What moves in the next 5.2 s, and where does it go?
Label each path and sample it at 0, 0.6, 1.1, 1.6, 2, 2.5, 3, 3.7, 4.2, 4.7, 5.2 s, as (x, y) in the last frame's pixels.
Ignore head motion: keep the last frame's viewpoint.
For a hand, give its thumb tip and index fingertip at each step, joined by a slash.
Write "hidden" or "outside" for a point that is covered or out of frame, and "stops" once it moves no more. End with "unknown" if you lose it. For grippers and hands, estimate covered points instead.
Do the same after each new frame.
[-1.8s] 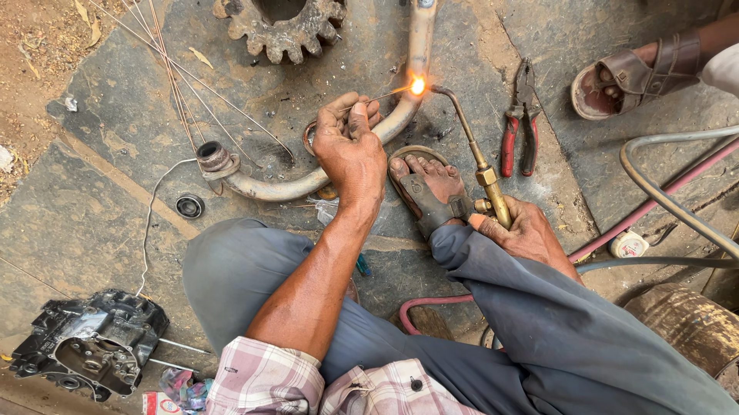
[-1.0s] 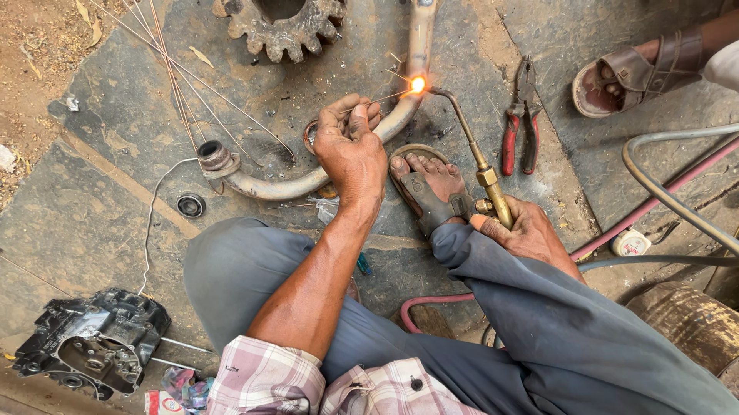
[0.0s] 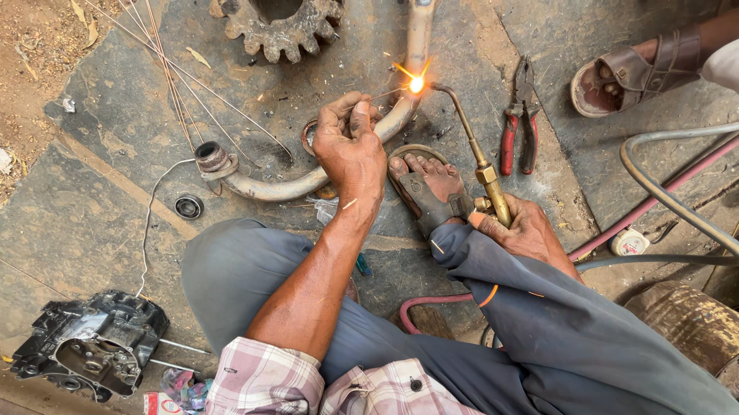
brass gas welding torch: (486, 174) (543, 178) (549, 177) (511, 171) (507, 168) (509, 167) (502, 169) (494, 171) (491, 172) stops
short copper filler rod: (378, 96) (345, 68) (317, 70) (376, 91) (379, 96) (383, 101) (372, 100) (371, 103) stops
left hand: (363, 104)/(360, 97) (314, 76)/(297, 56) (284, 69)/(262, 48) (360, 100)/(352, 89) (367, 102)/(361, 100) (377, 107)/(370, 113) (364, 107)/(358, 111) (361, 107)/(354, 111) stops
right hand: (472, 220)/(481, 214) (517, 221)/(524, 218) (521, 222)/(526, 214) (500, 219)/(515, 223) (494, 215)/(511, 220) (498, 210)/(510, 210) (493, 204)/(500, 206) (484, 203)/(495, 211) (483, 204)/(489, 207) (478, 205)/(484, 200) (478, 206)/(483, 199)

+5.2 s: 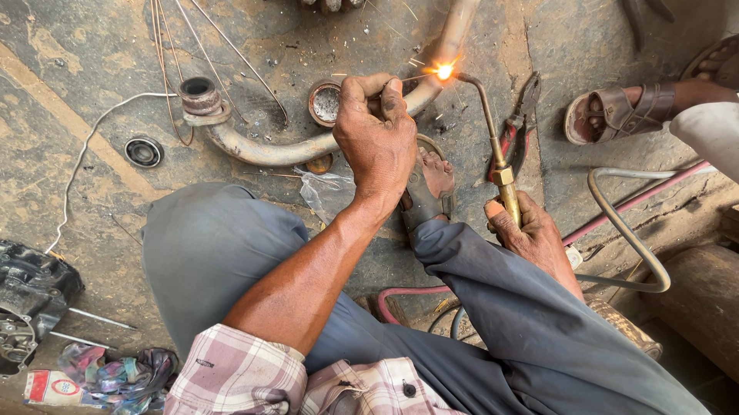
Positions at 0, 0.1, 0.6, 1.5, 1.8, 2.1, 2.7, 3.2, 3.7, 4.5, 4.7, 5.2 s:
brass gas welding torch: (502, 175) (501, 176) (499, 175) (496, 175) (494, 177) (493, 177) (491, 179) (488, 180) (487, 182) (521, 182) (550, 194) (533, 198)
short copper filler rod: (409, 78) (408, 80) (409, 79) (407, 83) (406, 84) (406, 86) (404, 90) (404, 91) (404, 95) hidden hidden hidden
left hand: (397, 82)/(388, 85) (397, 81)/(388, 84) (396, 82)/(389, 86) (398, 87)/(389, 90) (399, 88)/(390, 91) (398, 90)/(390, 93) (394, 93)/(386, 96) (391, 96)/(386, 99) (392, 99)/(386, 101) (381, 79)/(379, 77) (333, 56)/(322, 63) (105, 186)/(91, 163)
right hand: (490, 207)/(488, 201) (488, 208)/(488, 207) (488, 205)/(487, 202) (485, 206)/(485, 211) (482, 208)/(482, 216) (483, 209)/(482, 214) (479, 210)/(480, 219) (476, 212)/(480, 222) (474, 211)/(479, 223) (499, 212)/(494, 205) (521, 218)/(517, 208) (513, 228)/(508, 221)

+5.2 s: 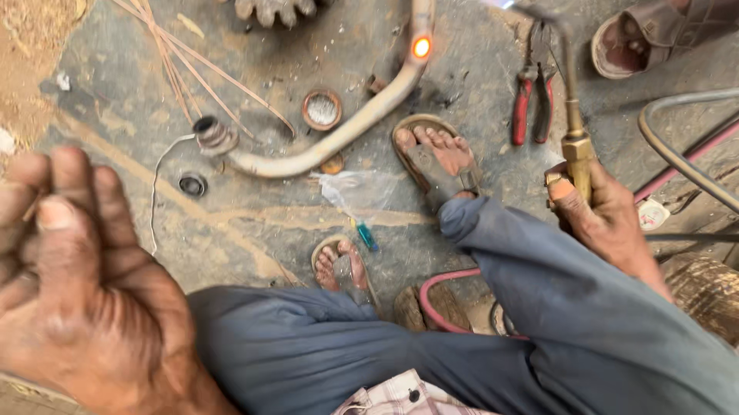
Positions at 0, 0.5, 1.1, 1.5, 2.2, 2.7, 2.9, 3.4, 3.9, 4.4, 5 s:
brass gas welding torch: (576, 146) (535, 151) (521, 165) (515, 234) (512, 194) (464, 185) (451, 182) (455, 178) stops
long copper filler rod with bent tip: (202, 60) (202, 60) (202, 60) (173, 61) (113, 201) (67, 308) outside (76, 230) (157, 202) (163, 189) (151, 185)
left hand: (56, 216)/(37, 198) outside (210, 244)/(223, 225) (212, 55)/(197, 94) outside/(21, 233) (109, 285)/(123, 287) (25, 326)/(35, 319) (170, 152)/(150, 153) (277, 137)/(265, 135) (275, 135)/(261, 129) (274, 132)/(260, 125)
right hand: (554, 187)/(551, 180) (525, 199)/(526, 191) (517, 214)/(525, 200) (495, 240)/(504, 234) (493, 229)/(499, 232) (457, 221)/(466, 223) (446, 216)/(459, 219) (447, 212)/(459, 208) stops

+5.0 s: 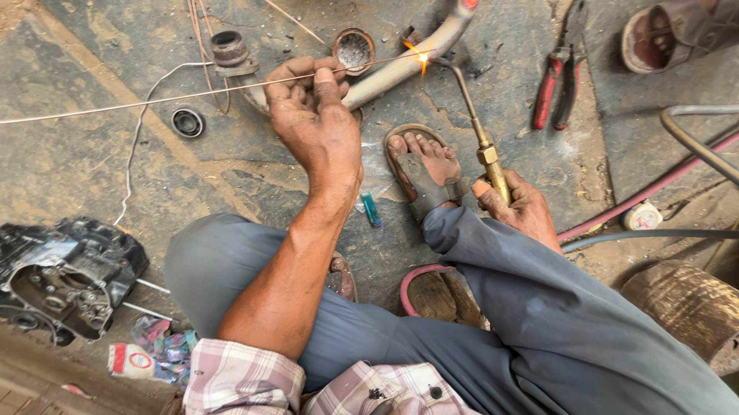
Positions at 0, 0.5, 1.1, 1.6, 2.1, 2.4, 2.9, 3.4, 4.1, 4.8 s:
brass gas welding torch: (487, 154) (485, 154) (485, 155) (486, 155) (486, 157) (487, 156) (485, 155) (486, 161) (492, 159) (473, 120)
long copper filler rod with bent tip: (191, 96) (188, 94) (190, 90) (192, 92) (189, 94) (190, 94) (184, 100) (188, 105) (312, 33) outside
left hand: (324, 72)/(310, 62) (316, 65)/(302, 61) (314, 68)/(300, 60) (316, 70)/(302, 62) (314, 72)/(301, 65) (316, 74)/(302, 66) (317, 72)/(301, 67) (313, 74)/(301, 69) (342, 93)/(359, 100) (520, 64)/(500, 117)
right hand: (476, 188)/(481, 190) (476, 188)/(482, 193) (474, 189)/(482, 198) (475, 189)/(482, 198) (474, 191)/(480, 198) (475, 189)/(480, 197) (474, 190)/(482, 195) (471, 204)/(479, 200) (478, 200)/(480, 202) (441, 188)/(453, 158)

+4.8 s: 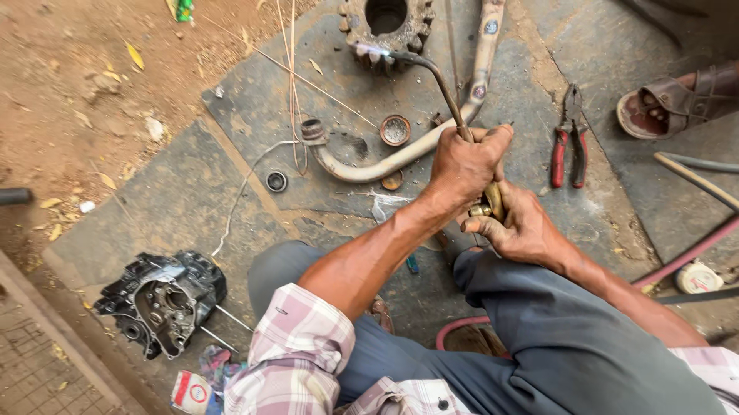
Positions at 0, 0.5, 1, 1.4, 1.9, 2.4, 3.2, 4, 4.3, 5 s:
brass gas welding torch: (483, 171) (491, 149) (498, 158) (524, 200) (497, 210) (502, 215) stops
long copper filler rod with bent tip: (453, 63) (462, 63) (471, 63) (378, 124) (277, 191) (287, 187) (289, 188) (303, 188) stops
left hand: (510, 128)/(502, 166) (514, 103)/(494, 142) (499, 102)/(508, 126) (405, 114)/(405, 123) (333, 166)/(349, 158) (366, 164)/(361, 160) (366, 166)/(358, 163) (369, 169)/(358, 164) (368, 171)/(360, 166) (374, 175)/(364, 168)
right hand: (463, 227)/(473, 204) (479, 194)/(493, 173) (480, 185)/(482, 191) (510, 225)/(515, 238) (488, 234)/(497, 245) (494, 240)/(504, 252) (497, 242)/(505, 251) (494, 244)/(506, 254) (494, 244)/(504, 259) (495, 245)/(505, 260)

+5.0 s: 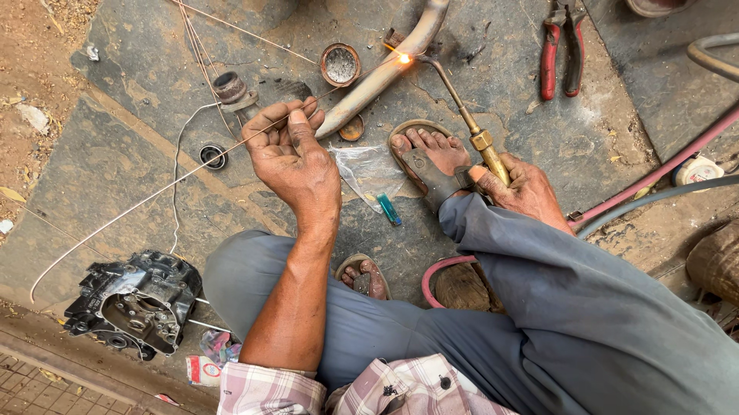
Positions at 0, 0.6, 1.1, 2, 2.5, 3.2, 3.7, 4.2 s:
long copper filler rod with bent tip: (208, 161) (211, 163) (212, 165) (220, 171) (258, 206) (347, 232) (348, 232) (365, 234)
left hand: (300, 114)/(284, 108) (302, 112)/(290, 107) (307, 114)/(292, 108) (315, 117)/(302, 111) (353, 126)/(348, 115) (389, 135)/(390, 128) (395, 137)/(398, 128) (398, 144)/(404, 130)

